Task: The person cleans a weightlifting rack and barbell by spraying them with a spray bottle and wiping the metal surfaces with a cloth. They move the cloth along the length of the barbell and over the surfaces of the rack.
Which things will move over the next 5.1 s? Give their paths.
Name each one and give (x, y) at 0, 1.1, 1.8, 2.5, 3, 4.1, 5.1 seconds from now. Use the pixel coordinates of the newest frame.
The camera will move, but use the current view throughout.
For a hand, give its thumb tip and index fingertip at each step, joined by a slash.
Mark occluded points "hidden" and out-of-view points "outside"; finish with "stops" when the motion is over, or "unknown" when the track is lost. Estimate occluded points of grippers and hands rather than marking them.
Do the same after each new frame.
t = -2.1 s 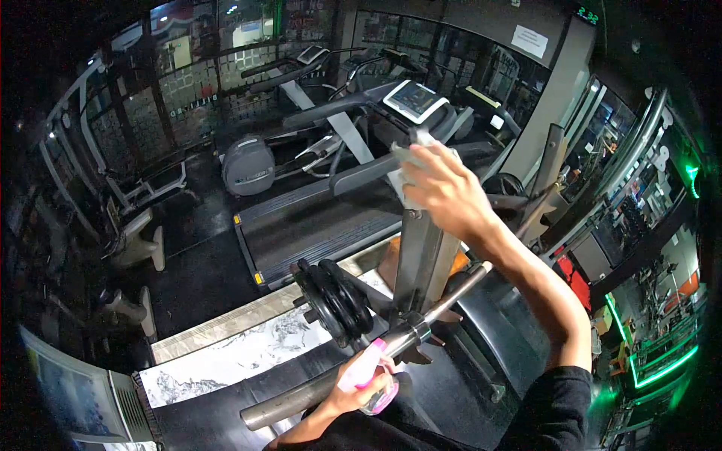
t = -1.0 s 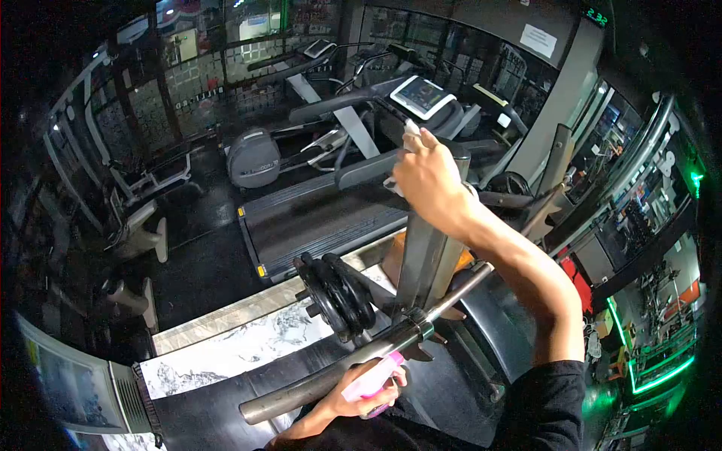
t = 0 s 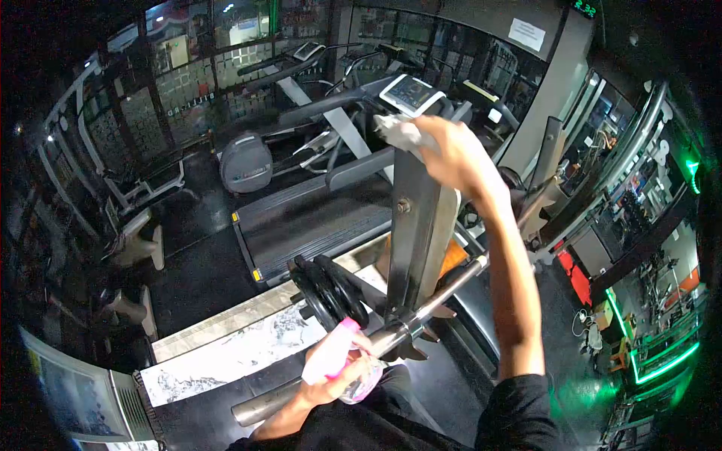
pink and clear spray bottle: (342, 363) (335, 369) (360, 361) (355, 366) (345, 365) (370, 355) (429, 361)
white cleaning cloth: (400, 133) (465, 196) (425, 164) (477, 247) (446, 220) (378, 125) (454, 234)
left hand: (363, 361)/(366, 344) (350, 363)/(351, 349) (377, 360)/(379, 343) (370, 363)/(372, 345) (360, 358)/(359, 342) (383, 351)/(377, 331) (422, 357)/(414, 351)
right hand: (428, 149)/(411, 122) (460, 219)/(465, 195) (452, 197)/(452, 166) (474, 275)/(478, 250) (446, 250)/(455, 216) (393, 127)/(388, 104) (462, 234)/(453, 221)

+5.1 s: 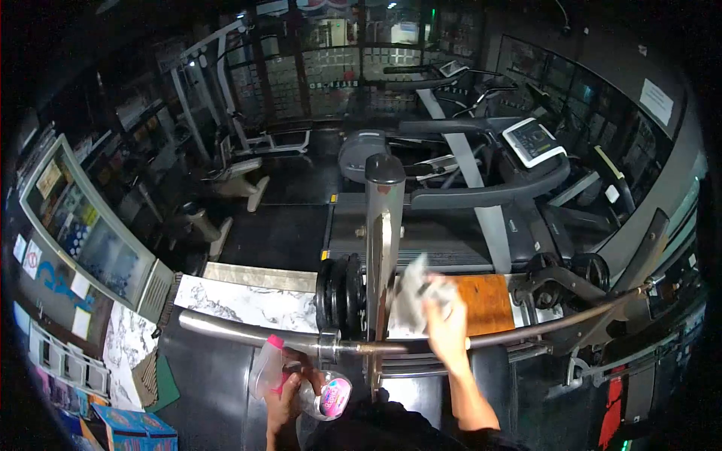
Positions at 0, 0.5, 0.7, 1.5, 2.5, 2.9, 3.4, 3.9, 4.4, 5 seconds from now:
pink and clear spray bottle: (300, 383) (310, 445) outside (403, 446) (455, 367) (434, 348) (446, 337) (452, 382) (459, 378) (461, 370)
white cleaning cloth: (417, 293) (381, 286) (379, 332) (459, 299) (461, 288) (502, 266) (418, 151) (390, 334) (374, 217) (363, 205)
left hand: (292, 373)/(299, 366) (302, 434)/(301, 424) outside/(336, 443) (423, 437)/(408, 425) (462, 346)/(451, 346) (447, 330)/(430, 335) (458, 319)/(443, 320) (459, 361)/(449, 358) (463, 363)/(456, 358) (466, 358)/(456, 351)
right hand: (427, 298)/(426, 279) (388, 308)/(390, 276) (391, 342)/(386, 321) (472, 305)/(463, 275) (473, 287)/(458, 278) (507, 259)/(493, 255) (418, 189)/(417, 150) (402, 326)/(383, 321) (385, 228)/(378, 205) (370, 209)/(358, 204)

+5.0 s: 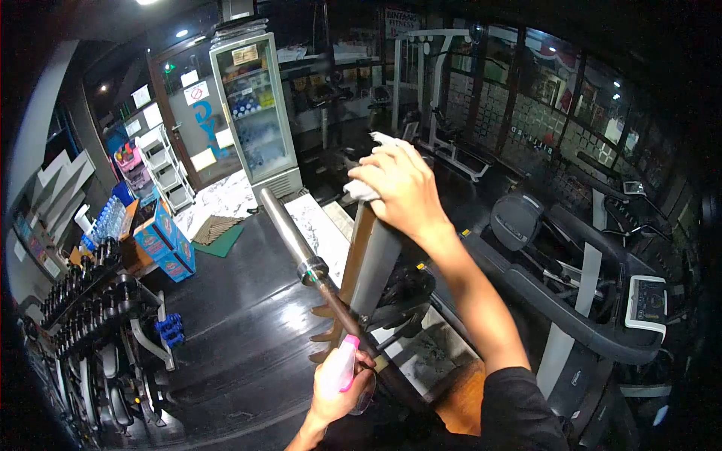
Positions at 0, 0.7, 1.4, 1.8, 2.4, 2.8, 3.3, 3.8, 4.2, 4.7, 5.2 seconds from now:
pink and clear spray bottle: (349, 368) (320, 381) (329, 377) (330, 374) (329, 375) (331, 369) (334, 371) (320, 371) (323, 374) (334, 366) (325, 376)
white cleaning cloth: (372, 169) (441, 149) (425, 223) (373, 284) (413, 260) (374, 220) (451, 224) (396, 201) (440, 196) (380, 163) (442, 164)
left hand: (364, 368)/(362, 350) (336, 380)/(330, 366) (347, 377)/(343, 364) (349, 376)/(343, 362) (349, 377)/(344, 366) (350, 372)/(346, 358) (353, 373)/(349, 357) (341, 371)/(334, 357) (342, 375)/(337, 361) (355, 367)/(349, 352) (340, 376)/(336, 360)
right hand: (381, 179)/(364, 163) (444, 163)/(446, 147) (417, 232)/(429, 217) (377, 294)/(374, 279) (405, 267)/(419, 253) (370, 253)/(368, 237) (434, 238)/(448, 222) (397, 217)/(394, 207) (431, 200)/(437, 185) (386, 184)/(364, 174) (434, 184)/(441, 164)

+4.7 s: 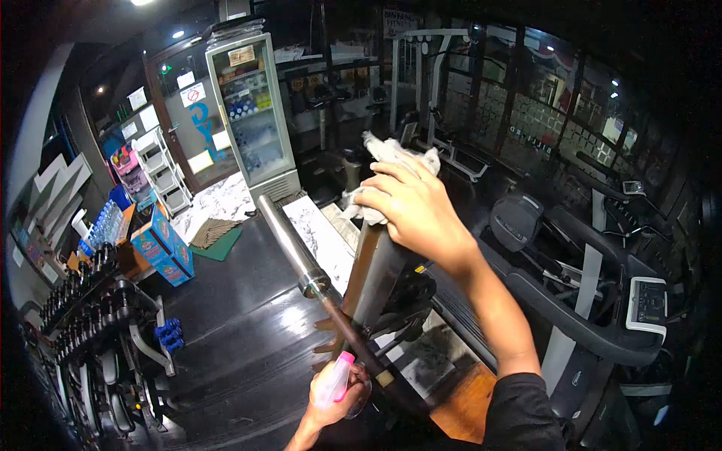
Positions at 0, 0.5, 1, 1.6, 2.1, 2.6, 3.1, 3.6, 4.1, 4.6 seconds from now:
pink and clear spray bottle: (340, 381) (330, 392) (330, 398) (319, 402) (328, 395) (328, 397) (324, 399) (306, 408) (275, 373) (264, 360)
white cleaning cloth: (387, 175) (449, 173) (387, 293) (363, 311) (441, 168) (403, 276) (372, 290) (336, 338) (377, 355) (367, 344)
left hand: (361, 382)/(354, 368) (345, 391)/(341, 376) (343, 393)/(338, 370) (333, 395)/(328, 382) (340, 390)/(336, 377) (341, 390)/(338, 378) (336, 390)/(331, 376) (317, 400)/(311, 387) (292, 374)/(294, 365) (275, 370)/(278, 361)
right hand: (393, 197)/(370, 187) (441, 193)/(447, 173) (384, 308)/(386, 291) (370, 323)/(367, 312) (432, 180)/(439, 165) (398, 288)/(400, 272) (376, 310)/(373, 294) (359, 352)/(349, 337) (404, 376)/(381, 352) (389, 341)/(401, 337)

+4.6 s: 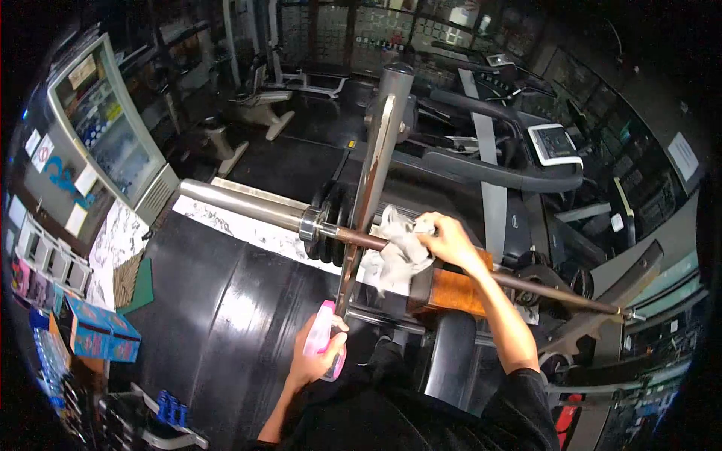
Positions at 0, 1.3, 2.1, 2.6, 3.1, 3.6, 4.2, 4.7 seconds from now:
pink and clear spray bottle: (325, 336) (326, 329) (345, 313) (339, 323) (329, 326) (343, 327) (338, 324) (337, 322)
white cleaning cloth: (397, 248) (393, 250) (395, 275) (385, 255) (405, 232) (393, 246) (371, 237) (464, 260)
left hand: (342, 334)/(340, 323) (344, 327)/(344, 310) (364, 320)/(365, 305) (358, 323)/(358, 311) (345, 324)/(343, 311) (360, 320)/(356, 310) (356, 317)/(350, 309) (353, 319)/(349, 310)
right hand: (417, 231)/(420, 223) (417, 238)/(415, 227) (393, 232)/(393, 234) (381, 254)/(388, 227) (424, 218)/(419, 211) (417, 262)/(402, 244) (372, 252)/(374, 225) (479, 286)/(469, 264)

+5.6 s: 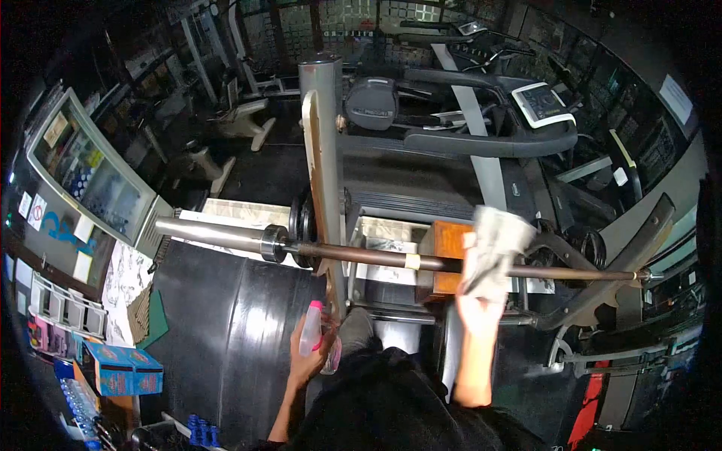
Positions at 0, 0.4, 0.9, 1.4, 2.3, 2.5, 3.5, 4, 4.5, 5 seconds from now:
pink and clear spray bottle: (317, 335) (318, 336) (320, 339) (312, 335) (324, 332) (327, 335) (340, 345) (345, 345) stops
white cleaning cloth: (494, 250) (364, 243) (384, 252) (382, 296) (438, 300) (451, 294) (442, 262) (417, 256) (443, 288) (417, 245)
left hand: (334, 329)/(328, 320) (334, 330)/(329, 319) (336, 333)/(330, 323) (332, 328)/(325, 319) (344, 326)/(338, 318) (347, 330)/(341, 321) (358, 344)/(357, 335) (364, 344)/(362, 334) stops
right hand: (494, 263)/(484, 239) (377, 268)/(362, 242) (417, 278)/(398, 260) (388, 279)/(381, 273) (448, 293)/(439, 280) (458, 292)/(455, 278) (446, 275)/(452, 251) (420, 248)/(427, 245) (454, 293)/(456, 274) (429, 242)/(431, 236)

